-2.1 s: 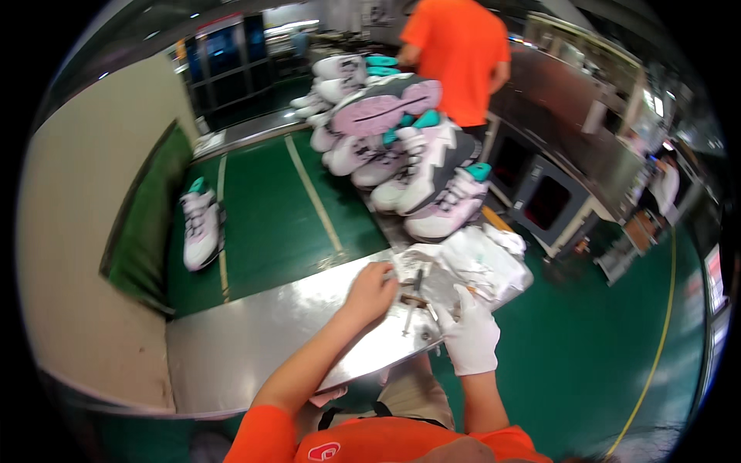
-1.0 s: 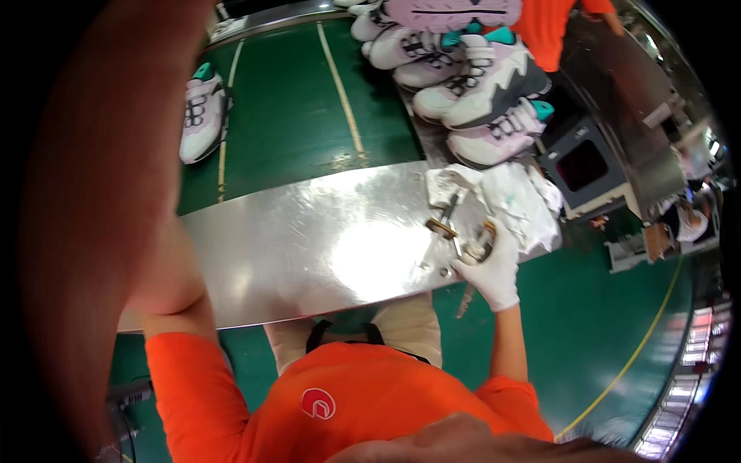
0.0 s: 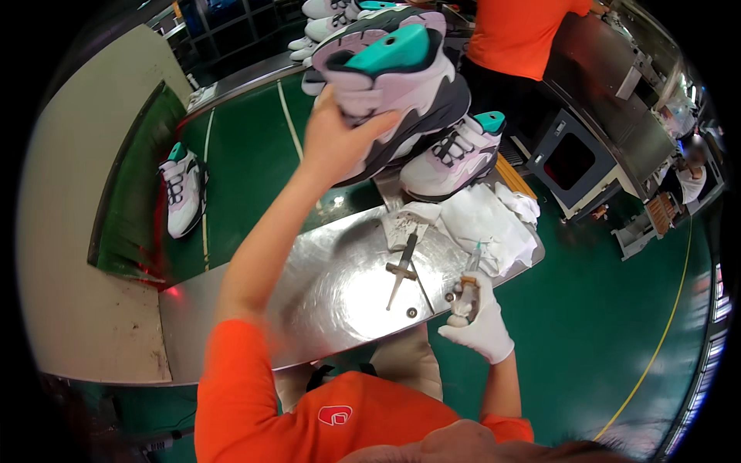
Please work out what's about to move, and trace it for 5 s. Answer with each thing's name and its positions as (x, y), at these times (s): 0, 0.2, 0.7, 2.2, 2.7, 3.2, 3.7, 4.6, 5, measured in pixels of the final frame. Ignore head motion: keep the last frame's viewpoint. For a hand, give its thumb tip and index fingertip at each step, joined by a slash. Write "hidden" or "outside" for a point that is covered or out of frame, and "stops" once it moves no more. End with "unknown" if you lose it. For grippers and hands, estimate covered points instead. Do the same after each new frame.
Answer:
white, pink and black sneaker on a teal last: (394, 98) (281, 213) (244, 297) (257, 343) (257, 352) (263, 352) stops
clear syringe with a teal tip: (469, 281) (461, 292) (468, 282) (427, 323) (349, 335) (358, 338) (373, 340) (386, 362) (384, 372)
left hand: (393, 119)/(365, 93) (270, 251)/(242, 202) (234, 322)/(209, 303) (232, 375)/(232, 365) (245, 388)/(241, 383) (242, 391)/(239, 383) (246, 395)/(242, 386) (265, 390)/(237, 381) (265, 389)/(235, 378)
right hand: (442, 330)/(464, 279) (439, 342)/(458, 294) (446, 320)/(469, 268) (433, 342)/(429, 308) (396, 347)/(355, 327) (410, 352)/(365, 326) (416, 351)/(380, 338) (443, 404)/(392, 358) (412, 429)/(384, 362)

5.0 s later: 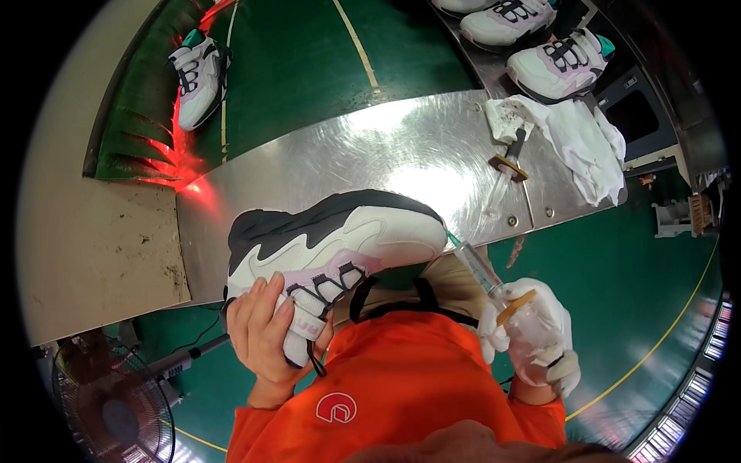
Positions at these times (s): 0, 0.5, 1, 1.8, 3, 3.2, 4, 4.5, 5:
white, pink and black sneaker on a teal last: (326, 255) (336, 221) (349, 194) (328, 201) (284, 195) (290, 195) (300, 193) (304, 188) (306, 189)
clear syringe with a teal tip: (500, 295) (461, 280) (446, 256) (477, 261) (184, 132) (210, 131) (277, 154) (464, 147) (565, 174)
left hand: (323, 311)/(287, 301) (306, 272)/(276, 237) (308, 218)/(288, 165) (428, 202)/(423, 177) (190, 143)/(209, 119) (196, 143)/(215, 122) (200, 142)/(223, 131) (202, 137)/(225, 127) (200, 143)/(220, 131)
right hand: (535, 376)/(491, 280) (459, 374)/(455, 297) (436, 343)/(433, 283) (475, 347)/(460, 267) (422, 186)/(324, 124) (391, 148)/(339, 126) (451, 185)/(389, 133) (545, 203)/(513, 133) (548, 204)/(586, 144)

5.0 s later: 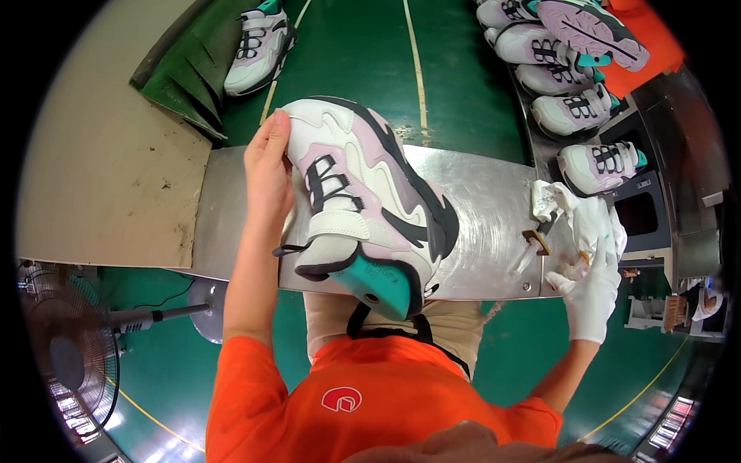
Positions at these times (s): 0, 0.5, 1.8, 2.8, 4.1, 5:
syringe with a black barrel: (537, 240) (529, 239) (464, 153) (539, 242) (509, 265) (478, 262)
right hand: (556, 278)/(601, 238) (500, 299)/(541, 222) (422, 189)/(468, 150) (515, 275)/(541, 230) (560, 339)/(519, 259) (541, 356)/(491, 258)

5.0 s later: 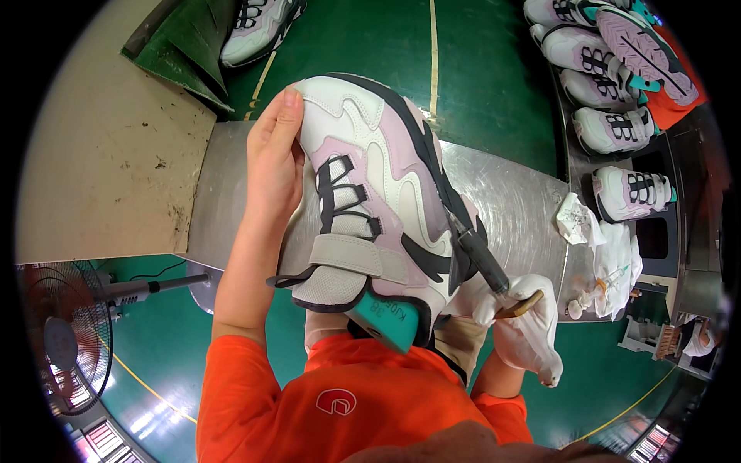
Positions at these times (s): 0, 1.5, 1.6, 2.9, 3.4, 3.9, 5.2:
syringe with a black barrel: (505, 292) (532, 185) (529, 182) (539, 126) (601, 158) (524, 159) (580, 171)
right hand: (548, 399)/(518, 290) (506, 305)/(537, 178) (499, 303)/(534, 176) (497, 185)/(513, 123) (540, 176)/(594, 144) (458, 220)/(519, 152) (517, 210)/(571, 162)

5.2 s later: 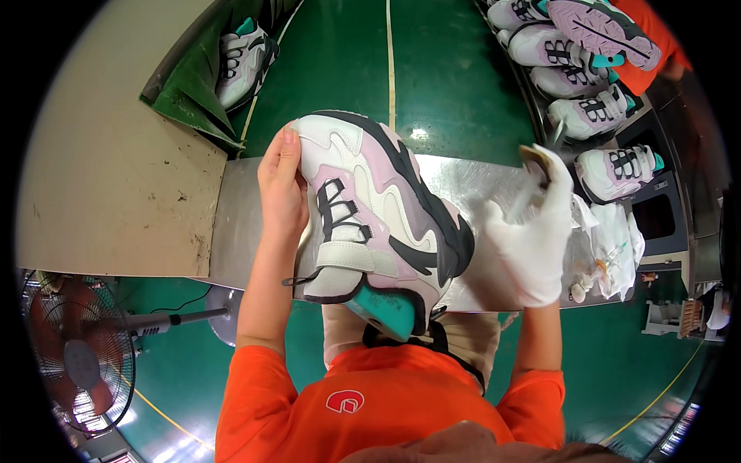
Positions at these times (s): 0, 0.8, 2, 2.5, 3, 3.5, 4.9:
white, pink and black sneaker on a teal last: (376, 220) (381, 218) (375, 220) (374, 221) (373, 222) (368, 222) (357, 217)
syringe with a black barrel: (546, 156) (540, 156) (526, 278) (500, 284) (495, 279) (504, 289) (505, 282)
right hand: (497, 203)/(536, 150) (504, 203)/(533, 143) (552, 371)/(533, 269) (550, 372)/(516, 280) (546, 382)/(508, 274) (562, 392)/(509, 281) (545, 367)/(507, 276)

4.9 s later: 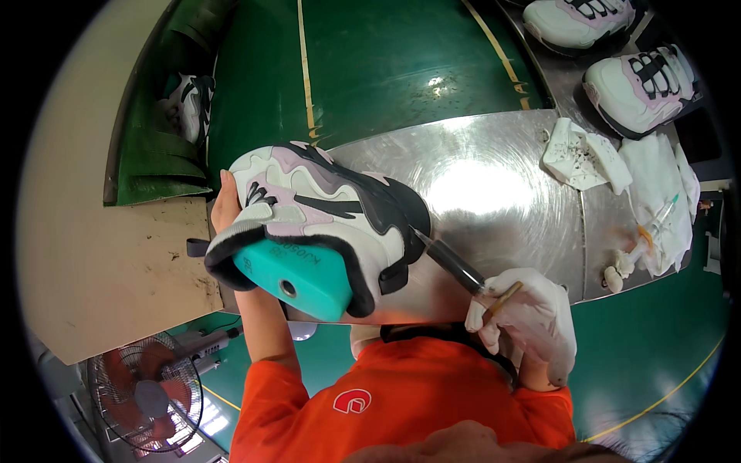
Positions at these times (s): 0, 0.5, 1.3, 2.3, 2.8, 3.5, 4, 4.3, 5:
white, pink and black sneaker on a teal last: (324, 226) (314, 217) (343, 261) (337, 293) (303, 306) (310, 302) (311, 302) (311, 306) (232, 70)
syringe with a black barrel: (484, 291) (481, 282) (455, 282) (418, 321) (265, 297) (350, 336) (395, 353) (427, 349) (553, 213)
left hand: (224, 170)/(251, 163) (218, 206)/(228, 198) (304, 350)/(332, 339) (309, 304)/(337, 284) (304, 360)/(300, 358) (322, 357)/(308, 356) (313, 353)/(310, 355) (312, 351)/(308, 353) (213, 82)/(186, 69)
right hand: (539, 402)/(485, 283) (536, 403)/(479, 274) (476, 405)/(455, 275) (431, 396)/(413, 310) (260, 303)/(287, 299) (273, 390)/(420, 311) outside/(450, 319) outside/(467, 300) (499, 255)/(548, 205)

